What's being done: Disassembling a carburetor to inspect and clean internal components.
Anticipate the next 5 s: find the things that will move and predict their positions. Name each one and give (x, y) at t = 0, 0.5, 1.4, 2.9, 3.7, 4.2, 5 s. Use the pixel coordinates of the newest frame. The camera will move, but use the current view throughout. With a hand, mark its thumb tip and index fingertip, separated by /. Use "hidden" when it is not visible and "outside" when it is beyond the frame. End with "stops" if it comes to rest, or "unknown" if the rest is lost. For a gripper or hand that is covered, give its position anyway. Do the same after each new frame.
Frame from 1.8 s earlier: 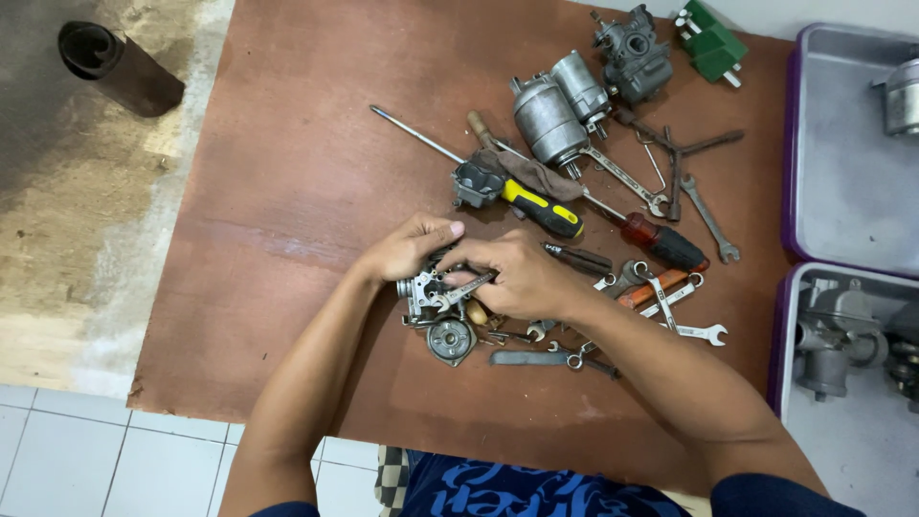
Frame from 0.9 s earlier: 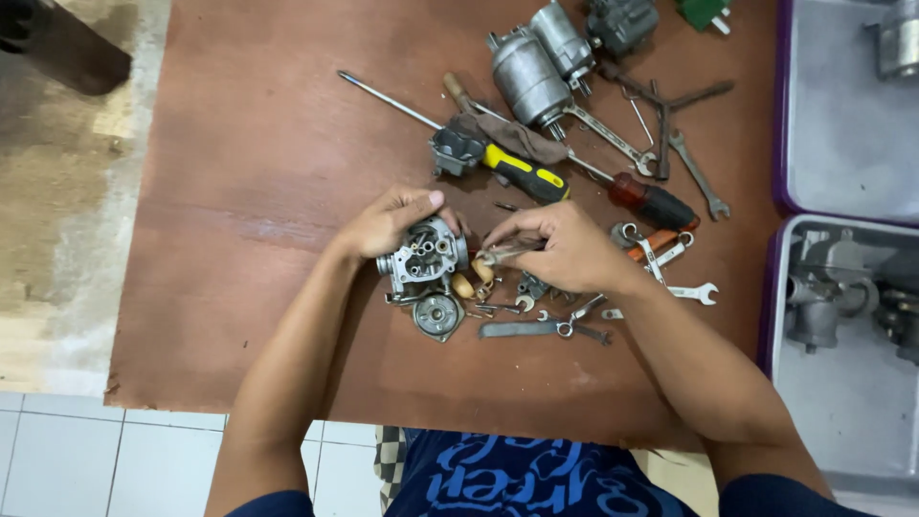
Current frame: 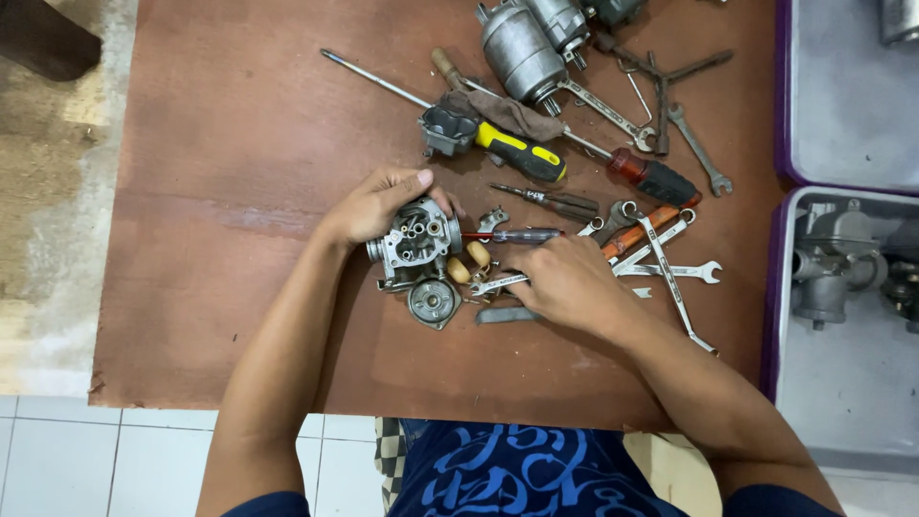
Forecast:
small silver open-end wrench: (503, 283) (528, 250) (478, 295) (461, 300) (474, 309) stops
left hand: (434, 168)/(453, 203) (429, 168)/(453, 202) (426, 164)/(450, 202) (427, 159)/(450, 197) (425, 159)/(460, 167) (416, 151)/(457, 181) (387, 119)/(448, 121)
right hand: (519, 284)/(527, 285) (533, 262)/(540, 263) (485, 299)/(485, 284) (473, 309)/(480, 297) (495, 291)/(499, 278) (530, 254)/(540, 236) (461, 243)/(452, 189)

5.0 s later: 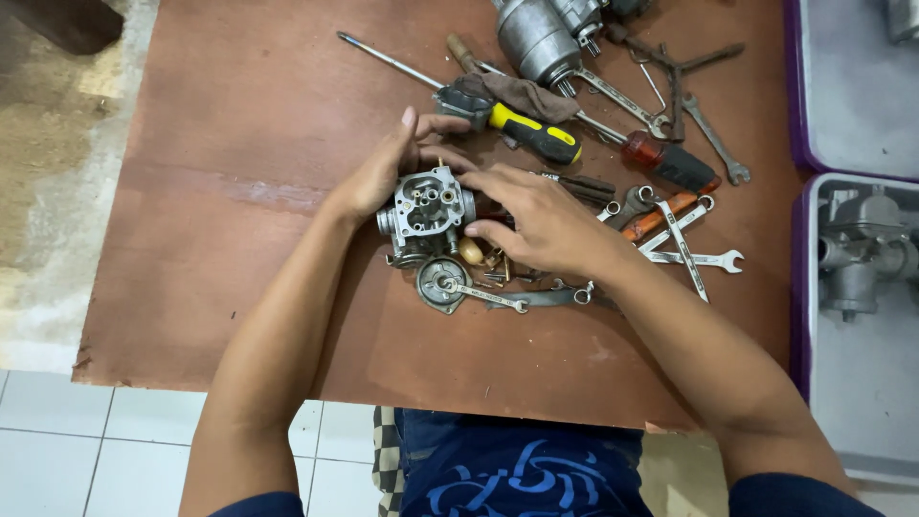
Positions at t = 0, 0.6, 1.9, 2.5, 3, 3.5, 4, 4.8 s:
grey metal carburetor body: (427, 211) (399, 206) (380, 178) (379, 174) stops
small silver open-end wrench: (487, 296) (487, 296) (487, 296) hidden hidden hidden hidden (491, 273)
round metal carburetor cap: (442, 283) (442, 283) (442, 283) (442, 283) (442, 283) (442, 283) (441, 278) (449, 245)
left hand: (407, 109)/(463, 118) (331, 91)/(438, 124) (380, 125)/(400, 114) (378, 120)/(403, 117) (378, 121)/(404, 120) (380, 122)/(405, 118) (379, 122)/(407, 119) (374, 116)/(400, 113)
right hand: (475, 228)/(466, 178) (442, 225)/(433, 174) (404, 148)/(410, 122) (462, 294)/(457, 248) (478, 275)/(482, 255) (473, 275)/(468, 232) (447, 303)/(441, 250) (456, 272)/(446, 219)

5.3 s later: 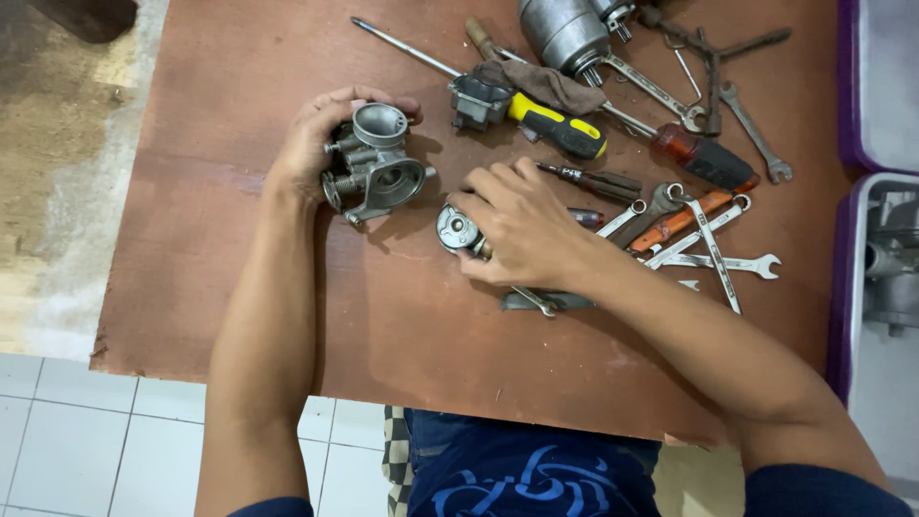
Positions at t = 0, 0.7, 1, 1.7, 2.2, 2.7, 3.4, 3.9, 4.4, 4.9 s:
round metal carburetor cap: (461, 228) hidden hidden hidden (439, 240) (439, 240) hidden hidden hidden hidden
right hand: (463, 249)/(455, 193) (419, 243)/(400, 177) (426, 224)/(401, 163) (415, 223)/(397, 167) (435, 189)/(405, 163) (438, 191)/(408, 163) (430, 205)/(409, 167) (406, 223)/(411, 172) (406, 235)/(408, 167) (395, 238)/(398, 183)

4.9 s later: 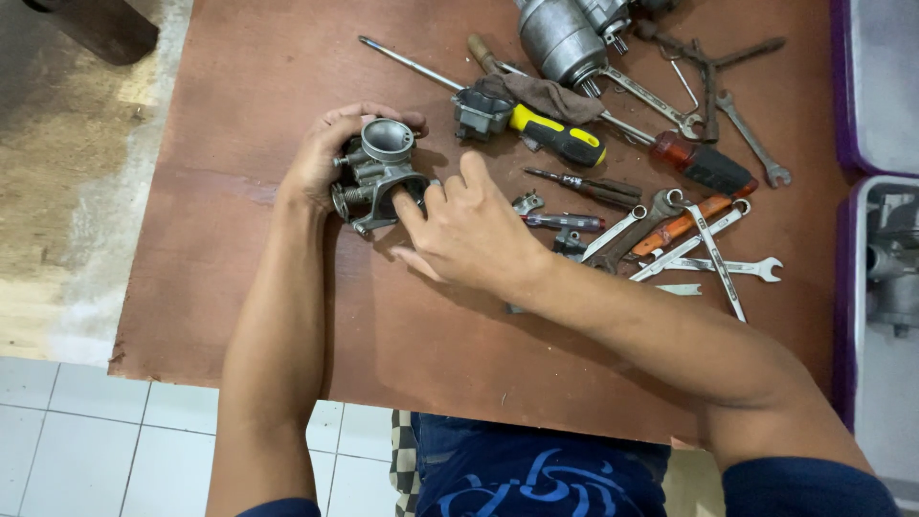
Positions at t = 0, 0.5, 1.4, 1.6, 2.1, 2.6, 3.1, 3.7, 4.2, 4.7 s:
brown cloth rag: (550, 98) (550, 98) (550, 98) (550, 98) (544, 92) (543, 86) (538, 87) (562, 81) (584, 85) (522, 164)
right hand: (401, 245)/(403, 191) (403, 234)/(393, 196) (443, 269)/(458, 227) (439, 280)/(450, 236) (561, 109)/(573, 88) (583, 77)/(587, 72) (533, 111)/(562, 74) (594, 60)/(585, 64) (599, 70)/(630, 51) (524, 157)/(516, 138)

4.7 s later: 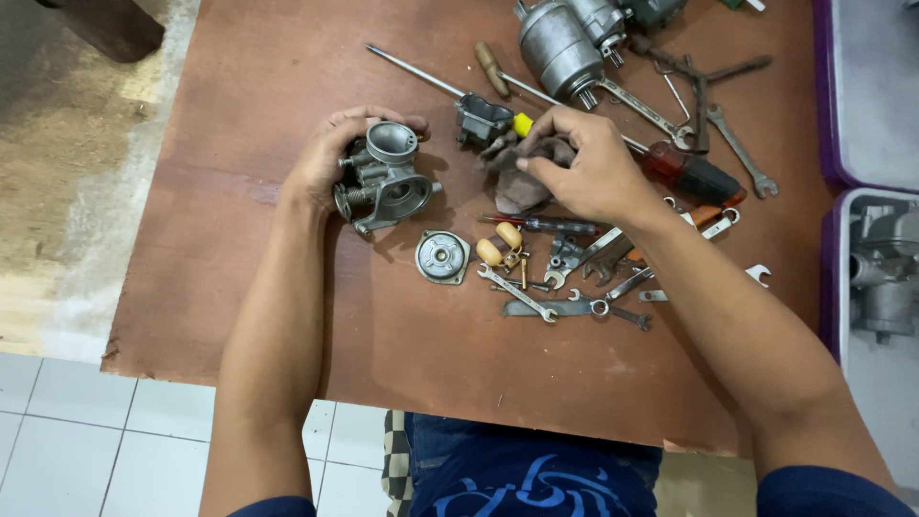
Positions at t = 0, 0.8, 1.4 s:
brown cloth rag: (526, 172) (503, 173) (519, 165)
right hand: (527, 167)/(520, 148) (490, 170)/(511, 141) (499, 136)/(512, 136)

